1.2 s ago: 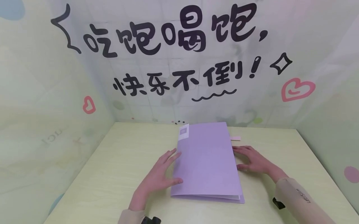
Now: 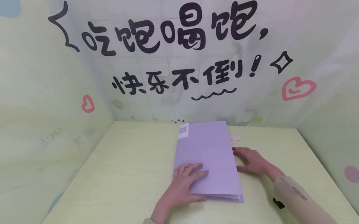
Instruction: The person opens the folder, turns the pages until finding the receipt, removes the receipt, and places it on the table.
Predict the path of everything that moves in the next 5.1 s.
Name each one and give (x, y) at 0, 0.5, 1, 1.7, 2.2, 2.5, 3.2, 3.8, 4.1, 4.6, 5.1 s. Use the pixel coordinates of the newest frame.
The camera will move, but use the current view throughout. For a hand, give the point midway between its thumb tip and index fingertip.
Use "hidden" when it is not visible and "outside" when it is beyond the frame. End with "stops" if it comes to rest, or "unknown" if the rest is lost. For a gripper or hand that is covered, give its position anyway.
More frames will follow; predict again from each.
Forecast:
purple folder: (206, 159) (206, 159) (204, 158) (191, 163) (178, 162) stops
left hand: (202, 185) (201, 185) (190, 180) (163, 175) (149, 170) (139, 163) (114, 158) (106, 164) (104, 168) (107, 177) (110, 180)

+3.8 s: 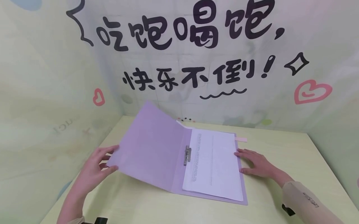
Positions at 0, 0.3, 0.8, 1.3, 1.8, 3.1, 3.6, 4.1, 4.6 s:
left hand: (114, 156) (112, 161) (115, 170) (117, 173) (121, 172) stops

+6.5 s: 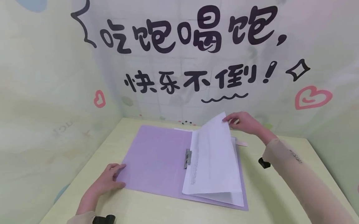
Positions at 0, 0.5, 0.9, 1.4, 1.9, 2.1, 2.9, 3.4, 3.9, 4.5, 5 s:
white printed sheet: (212, 157) (200, 155) (184, 155) (168, 157) (164, 159) stops
left hand: (121, 174) (123, 177) (123, 177) (122, 177) (123, 177) (123, 177) (123, 177) (123, 177) (123, 177) (137, 173) (151, 178)
right hand: (222, 124) (198, 114) (177, 113) (162, 122) (160, 132) (159, 136) (156, 140) (158, 145) (161, 146) stops

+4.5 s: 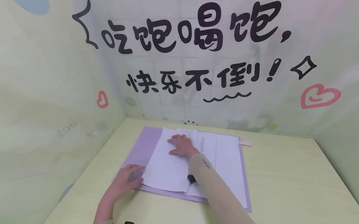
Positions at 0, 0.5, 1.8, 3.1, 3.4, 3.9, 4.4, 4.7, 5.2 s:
left hand: (139, 173) (152, 178) (154, 182) (152, 178) stops
right hand: (164, 146) (164, 146) (170, 138) (231, 144) stops

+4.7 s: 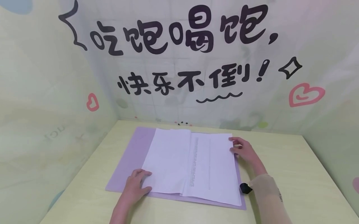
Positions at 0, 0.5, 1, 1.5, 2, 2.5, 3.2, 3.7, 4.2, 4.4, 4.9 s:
white printed sheet: (211, 166) (211, 166) (212, 161) (209, 158) (199, 156) (190, 156) (178, 157) (165, 159) (160, 161) (161, 161) (163, 163)
left hand: (146, 181) (146, 181) (146, 181) (146, 181) (144, 182) (142, 182) (142, 182) (140, 182) (137, 176) (138, 176) (138, 180)
right hand: (224, 144) (225, 144) (225, 134) (214, 123) (200, 117) (186, 115) (166, 117) (154, 127) (152, 137) (153, 139) (152, 143)

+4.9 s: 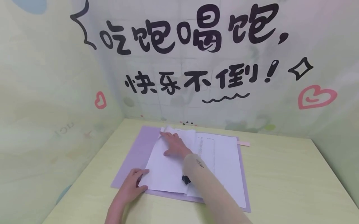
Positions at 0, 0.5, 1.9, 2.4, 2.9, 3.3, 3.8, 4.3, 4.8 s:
right hand: (157, 142) (158, 147) (161, 147) (172, 135) (194, 130) (213, 132) (227, 137) (229, 143) (230, 145)

